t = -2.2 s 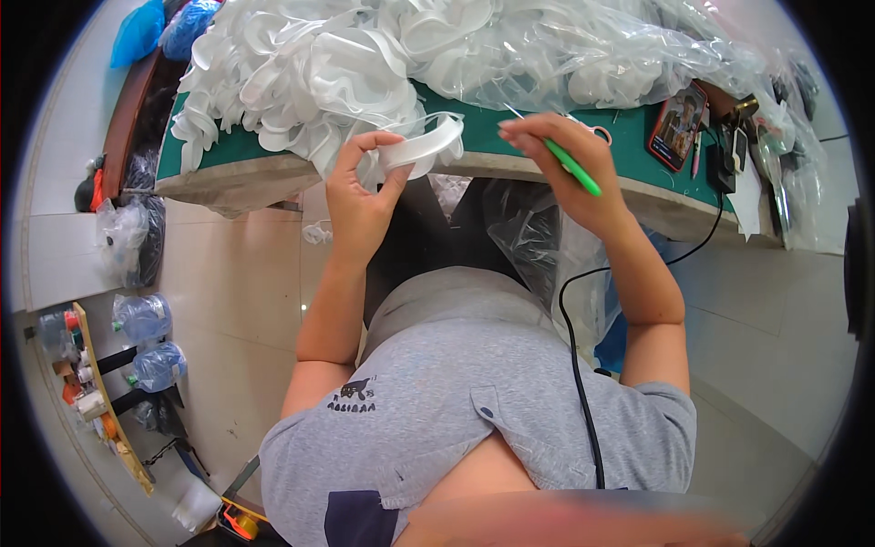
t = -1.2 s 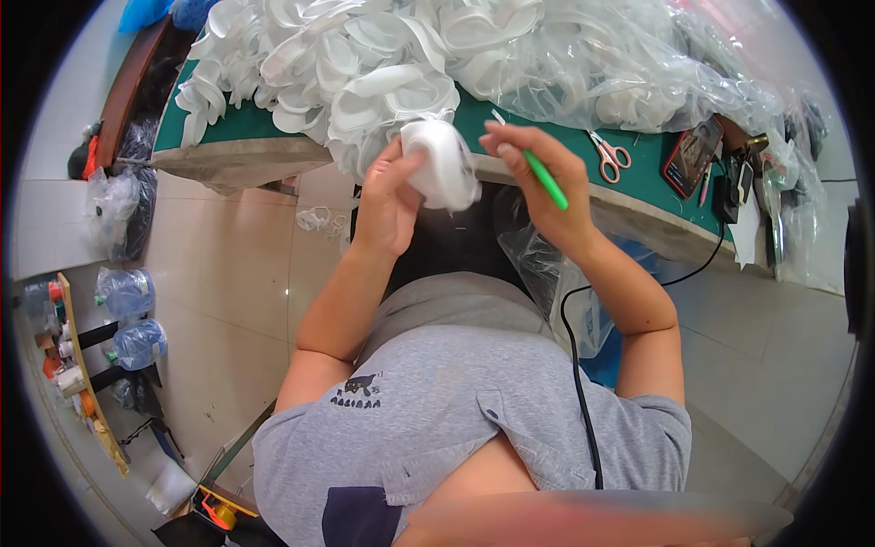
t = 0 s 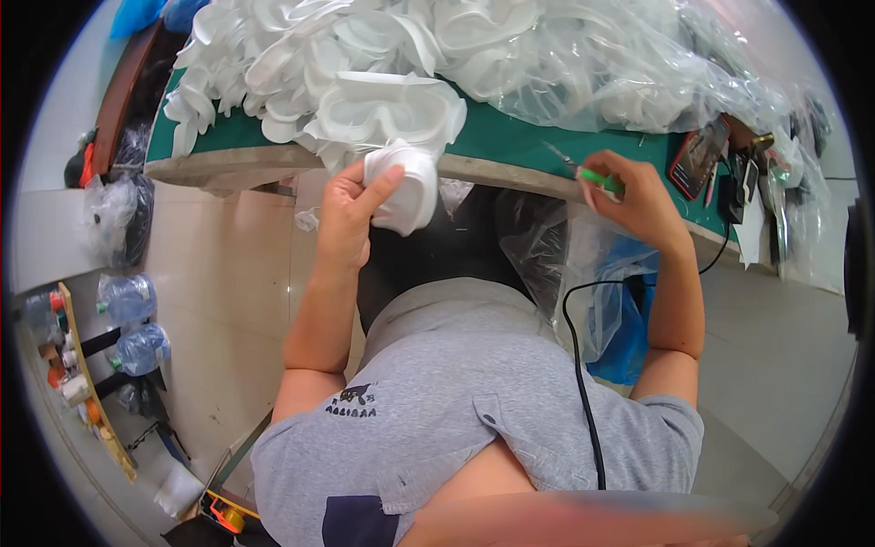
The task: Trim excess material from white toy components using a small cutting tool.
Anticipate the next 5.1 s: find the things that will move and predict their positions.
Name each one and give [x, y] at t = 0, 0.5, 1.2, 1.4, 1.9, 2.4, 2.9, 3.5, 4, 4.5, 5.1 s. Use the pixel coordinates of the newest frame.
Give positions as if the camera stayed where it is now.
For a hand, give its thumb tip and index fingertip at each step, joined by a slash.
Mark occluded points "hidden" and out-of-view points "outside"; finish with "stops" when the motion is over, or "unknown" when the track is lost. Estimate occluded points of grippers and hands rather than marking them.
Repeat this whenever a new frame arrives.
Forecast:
white goggle-shaped toy component: [403, 186] [404, 183] [412, 187] [413, 187] [410, 192] [447, 202] [444, 194] [456, 189] [555, 136] [560, 154] [563, 179]
green-handled cutting tool: [597, 179] [512, 183] [508, 183] [507, 183] [557, 180] [538, 176] [480, 180] [510, 176] [631, 124] [594, 234] [594, 245]
pink-handled scissors: [580, 172] [494, 191] [488, 192] [488, 192] [545, 195] [600, 166] stops
strip of white excess material: hidden hidden hidden hidden hidden hidden hidden hidden [367, 171] [403, 197] [462, 216]
left hand: [395, 168]/[402, 155] [403, 188]/[409, 161] [414, 193]/[417, 162] [415, 194]/[418, 162] [411, 197]/[417, 166] [432, 177]/[453, 173] [392, 159]/[419, 160] [436, 168]/[452, 165] [343, 159]/[370, 165] [377, 188]/[309, 162] [473, 196]/[462, 193]
right hand: [599, 186]/[595, 166] [503, 209]/[488, 215] [499, 213]/[484, 213] [500, 211]/[483, 212] [545, 207]/[536, 189] [519, 194]/[523, 178] [459, 194]/[470, 186] [487, 183]/[486, 186] [628, 132]/[607, 119] [612, 151]/[604, 147] [618, 161]/[611, 153]

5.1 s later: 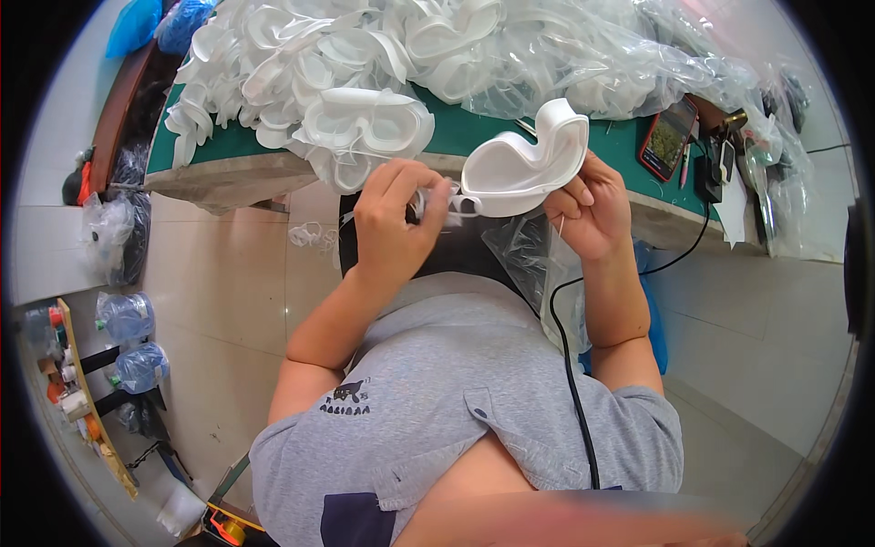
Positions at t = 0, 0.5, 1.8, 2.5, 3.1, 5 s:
white goggle-shaped toy component: [526, 164] [515, 158] [490, 196] [497, 237] [481, 227] [474, 250]
green-handled cutting tool: [562, 223] [545, 233] [576, 174] [567, 204] [574, 142] [578, 240]
pink-handled scissors: [530, 130] [530, 130] [530, 130] [530, 130] [549, 148] [539, 233]
left hand: [443, 183]/[434, 182] [463, 194]/[456, 192] [402, 226]/[456, 169] [482, 222]/[488, 220] [486, 230]/[484, 206] [497, 268]/[491, 226]
right hand: [577, 143]/[568, 134] [562, 147]/[555, 149] [566, 159]/[547, 157] [535, 204]/[518, 201] [557, 148]/[561, 135] [559, 251]/[549, 222]

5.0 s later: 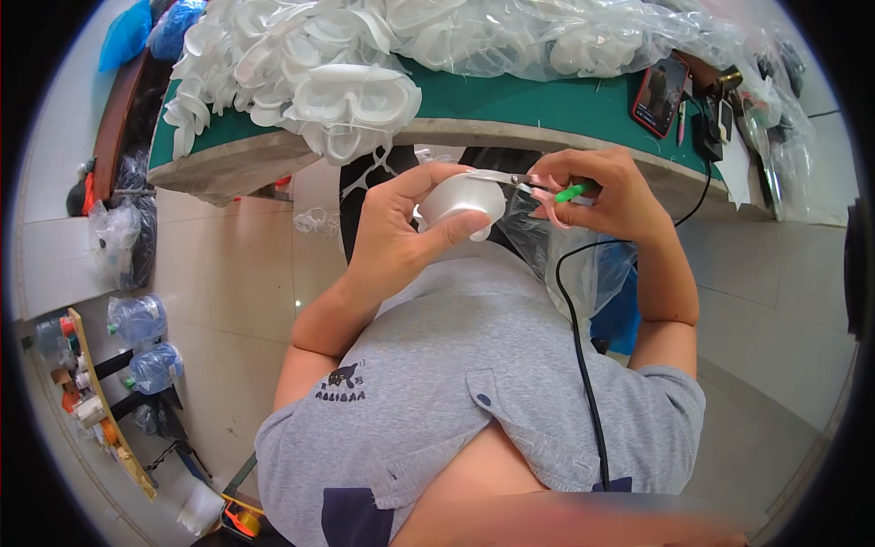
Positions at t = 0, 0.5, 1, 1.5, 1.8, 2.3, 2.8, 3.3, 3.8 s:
green-handled cutting tool: [571, 193] [572, 192] [573, 192] [580, 194] [576, 192] [577, 196] [581, 195] [587, 168] [544, 86]
pink-handled scissors: [529, 186] [530, 185] [530, 185] [536, 186] [532, 189] [533, 192] [537, 193] [545, 159] [525, 95]
left hand: [485, 218]/[478, 180] [483, 221]/[476, 180] [483, 223]/[477, 181] [482, 230]/[476, 189] [480, 232]/[474, 190] [479, 236]/[473, 193] [482, 242]/[476, 197] [483, 237]/[477, 195] [468, 195]/[468, 173]
right hand: [553, 205]/[540, 175] [551, 205]/[540, 178] [553, 204]/[540, 176] [566, 209]/[546, 176] [560, 208]/[542, 176] [561, 213]/[545, 184] [571, 212]/[556, 189] [566, 178]/[556, 156] [533, 108]/[538, 93]

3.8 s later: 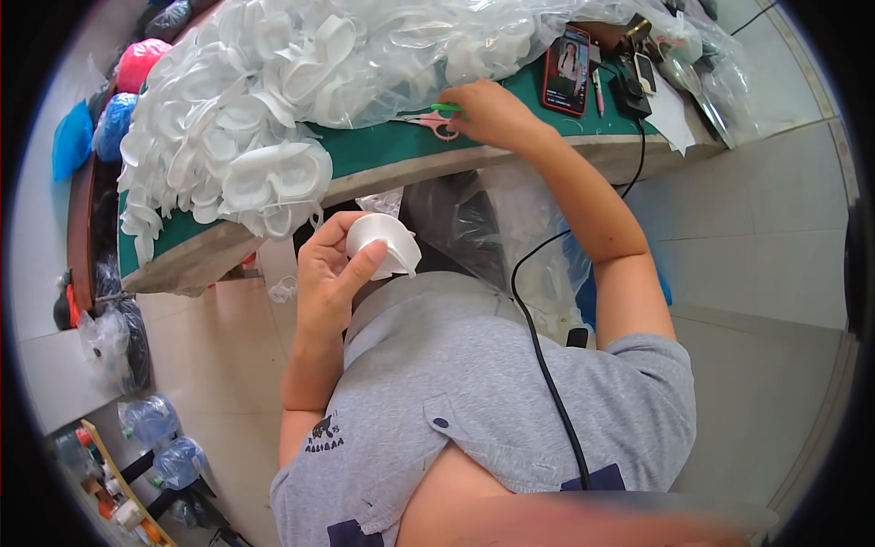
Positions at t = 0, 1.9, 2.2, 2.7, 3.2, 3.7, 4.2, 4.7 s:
white goggle-shaped toy component: [383, 245] [413, 171] [403, 172] [403, 176] [427, 176] [404, 199] [433, 178] [404, 170]
green-handled cutting tool: [446, 107] [471, 144] [461, 148] [458, 147] [481, 114] [445, 140] [473, 121] [467, 144]
left hand: [383, 244]/[382, 222] [363, 231]/[369, 201] [371, 243]/[368, 196] [362, 248]/[359, 188] [388, 262]/[383, 215] [342, 245]/[368, 206] [400, 245]/[401, 239] [343, 226]/[357, 189]
right hand: [441, 132]/[443, 116] [471, 114]/[448, 115] [461, 117]/[438, 119] [452, 130]/[427, 133] [479, 116]/[443, 114] [436, 137]/[416, 146] [465, 120]/[425, 118] [465, 117]/[441, 116]

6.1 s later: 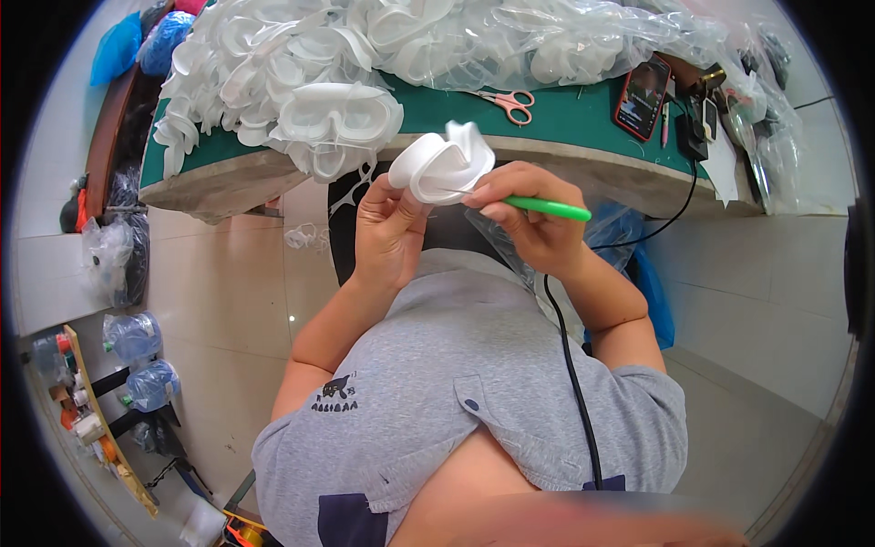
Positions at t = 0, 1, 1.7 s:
white goggle-shaped toy component: [442, 164] [441, 168] [450, 190]
green-handled cutting tool: [536, 206] [541, 197] [545, 146]
left hand: [413, 193]/[410, 172] [413, 199]/[413, 178] [399, 168]/[443, 169]
right hand: [486, 203]/[489, 191] [502, 155]/[500, 147] [470, 158]/[466, 142]

